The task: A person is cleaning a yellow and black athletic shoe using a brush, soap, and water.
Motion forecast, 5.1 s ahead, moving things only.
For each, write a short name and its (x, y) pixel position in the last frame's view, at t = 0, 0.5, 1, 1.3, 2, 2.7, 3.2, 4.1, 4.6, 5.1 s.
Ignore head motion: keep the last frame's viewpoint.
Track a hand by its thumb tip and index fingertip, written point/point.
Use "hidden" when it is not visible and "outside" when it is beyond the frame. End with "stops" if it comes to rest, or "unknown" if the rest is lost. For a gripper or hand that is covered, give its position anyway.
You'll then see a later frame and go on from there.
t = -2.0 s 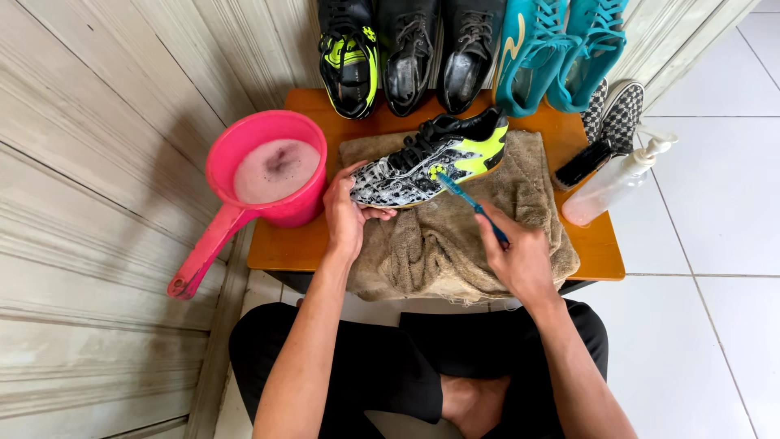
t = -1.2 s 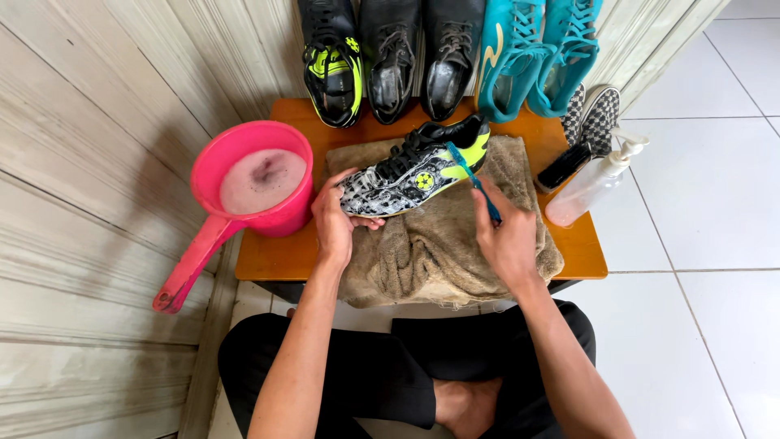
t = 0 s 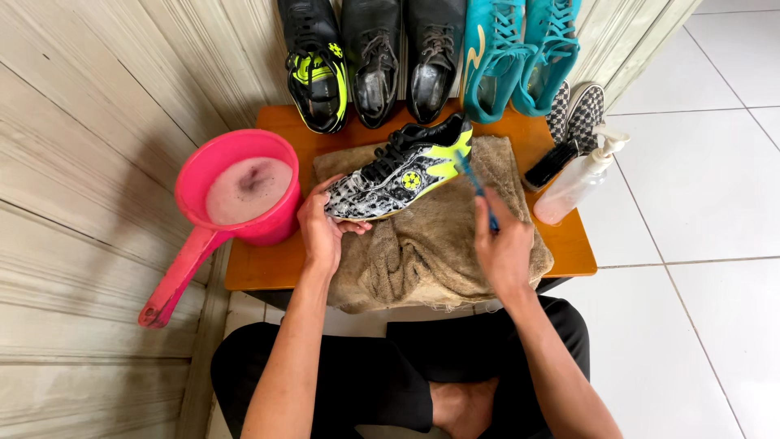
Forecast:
black and neon yellow athletic shoe: (401, 171) (403, 171) (403, 176) (402, 176) (406, 175) (404, 174) (403, 173) (410, 183) (417, 174) (384, 169)
blue toothbrush: (477, 188) (447, 198) (423, 208) (415, 209) (351, 213) (374, 214) (423, 210) (439, 212) (446, 214) (464, 198)
left hand: (325, 194)/(340, 175) (328, 196)/(342, 174) (326, 198)/(344, 173) (324, 200)/(343, 174) (326, 199)/(343, 171) (328, 197)/(342, 172) (327, 196)/(341, 171) (389, 239)/(333, 174) (411, 225)/(365, 186) (331, 188)/(326, 198)
right hand: (478, 202)/(475, 191) (447, 213)/(445, 201) (423, 221)/(424, 209) (420, 228)/(415, 215) (366, 228)/(361, 218) (385, 231)/(380, 221) (426, 223)/(424, 212) (446, 224)/(434, 212) (455, 229)/(440, 219) (470, 218)/(463, 197)

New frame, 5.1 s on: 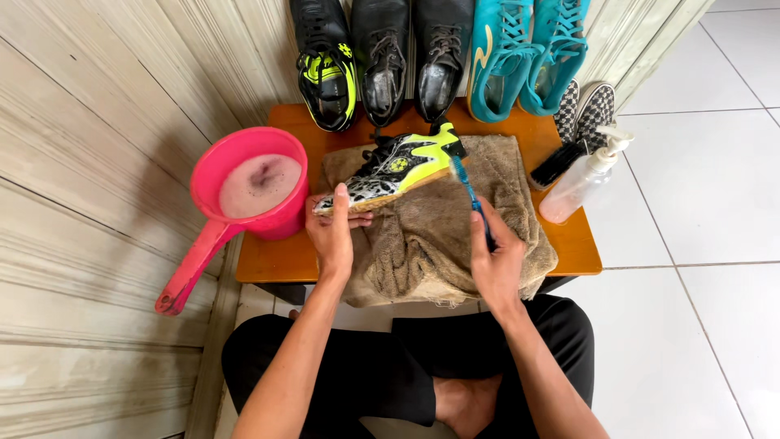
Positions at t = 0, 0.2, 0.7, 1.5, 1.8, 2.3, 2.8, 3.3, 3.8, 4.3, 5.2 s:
blue toothbrush: (472, 198) (464, 192) (441, 209) (481, 191) (475, 197) (436, 220) (466, 206) (487, 185) (491, 159) (495, 193) (481, 211)
right hand: (477, 217)/(471, 197) (468, 208)/(465, 195) (446, 229)/(445, 211) (484, 213)/(484, 196) (477, 217)/(477, 201) (440, 243)/(442, 224) (469, 230)/(470, 210) (485, 202)/(484, 186) (498, 174)/(493, 161) (497, 209)/(497, 195) (481, 228)/(481, 210)

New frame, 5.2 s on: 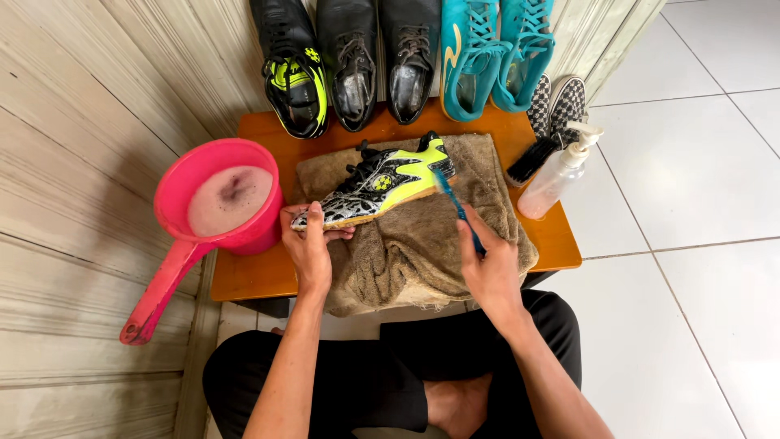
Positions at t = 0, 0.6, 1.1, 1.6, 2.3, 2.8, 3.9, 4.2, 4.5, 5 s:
blue toothbrush: (458, 209) (466, 156) (468, 159) (476, 186) (469, 193) (462, 194) (451, 187) (451, 193) (451, 197) (464, 188)
right hand: (459, 225)/(459, 207) (470, 171)/(464, 155) (470, 174)/(466, 157) (479, 198)/(474, 184) (470, 210)/(465, 194) (462, 214)/(462, 198) (453, 203)/(451, 189) (454, 212)/(450, 195) (452, 216)/(449, 200) (468, 209)/(466, 192)

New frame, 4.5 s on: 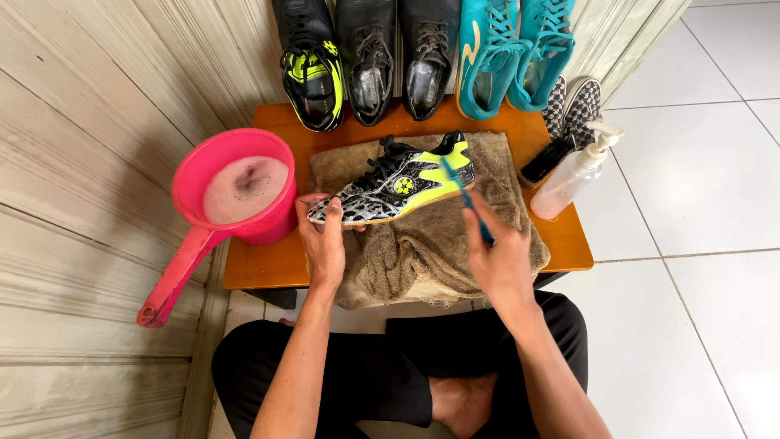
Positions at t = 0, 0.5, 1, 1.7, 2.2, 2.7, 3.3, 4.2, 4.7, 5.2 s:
blue toothbrush: (466, 196) (479, 188) (460, 203) (479, 195) (449, 204) (439, 210) (433, 222) (453, 213) (460, 206) (472, 191)
left hand: (339, 199)/(332, 196) (334, 197)/(329, 196) stops
right hand: (466, 215)/(463, 199) (483, 209)/(480, 192) (462, 219)/(456, 202) (483, 214)/(481, 197) (455, 223)/(451, 206) (443, 228)/(438, 213) (437, 243)/(433, 221) (454, 233)/(454, 215) (463, 224)/(457, 206) (474, 208)/(466, 193)

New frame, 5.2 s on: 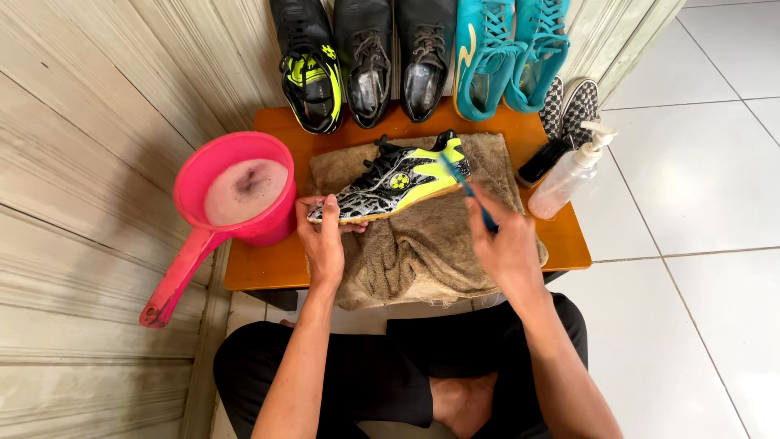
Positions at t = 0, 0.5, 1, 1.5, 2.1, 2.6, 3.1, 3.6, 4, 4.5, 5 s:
black and neon yellow athletic shoe: (391, 180) (393, 181) (393, 181) (395, 183) (391, 182) (391, 181) (392, 192) (429, 166) (423, 200) (428, 200) (430, 199)
blue toothbrush: (468, 190) (487, 181) (472, 188) (435, 192) (459, 194) (486, 200) stops
brown towel: (424, 229) (424, 229) (424, 229) (424, 229) (424, 229) (424, 229) (424, 229) (414, 231) (400, 237) (389, 231) (386, 229)
left hand: (328, 196)/(327, 198) (328, 198)/(327, 200) (335, 196)/(330, 195) (331, 201)/(324, 197) (329, 195)/(328, 196) (325, 197)/(325, 196) (328, 199)/(325, 192) (390, 246)/(348, 238) (360, 253)/(351, 252) (398, 215)/(403, 199) (401, 211)/(407, 193)
right hand: (470, 207)/(462, 193) (490, 198)/(485, 184) (478, 205)/(472, 189) (445, 209)/(436, 196) (459, 209)/(450, 193) (489, 217)/(490, 210) (411, 179)/(419, 171) (452, 170)/(452, 182) (425, 220)/(430, 225) (432, 213)/(439, 239) (434, 212)/(438, 237)

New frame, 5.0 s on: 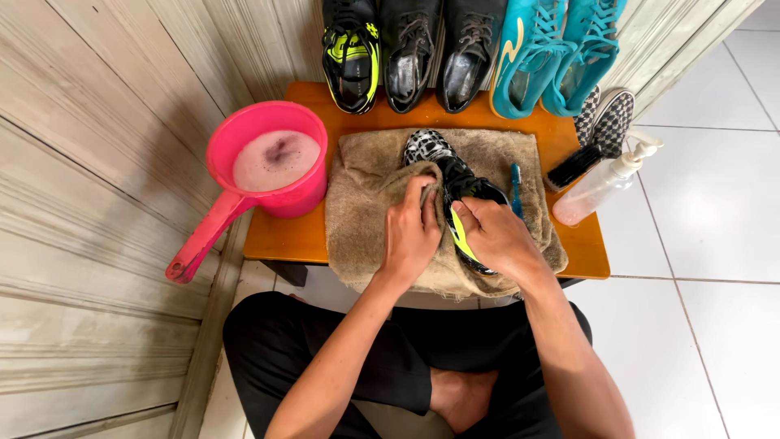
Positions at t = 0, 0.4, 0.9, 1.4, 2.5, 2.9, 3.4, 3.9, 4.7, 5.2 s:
black and neon yellow athletic shoe: (458, 191) (456, 190) (454, 196) (456, 192) (458, 189) (453, 199) (459, 224) (457, 221) (459, 222) (440, 164)
brown towel: (412, 216) (411, 216) (411, 219) (412, 218) (408, 216) (412, 220) (418, 221) (411, 214) (419, 228) (437, 231)
left hand: (429, 200)/(437, 183) (442, 261)/(455, 243) (442, 268)/(452, 247) (438, 233)/(445, 208) (450, 223)/(441, 184) (423, 263)/(443, 236) (391, 211)/(389, 183) (415, 253)/(422, 217) (375, 249)/(376, 222) (358, 279)/(356, 277)
right hand: (461, 205)/(461, 231) (467, 207)/(466, 233) (468, 203)/(470, 231) (467, 202)/(469, 229) (466, 203)/(461, 229) (459, 204)/(452, 225) (457, 231)/(464, 213) (465, 227)/(463, 214) (466, 224)/(462, 224) (455, 165)/(452, 162)

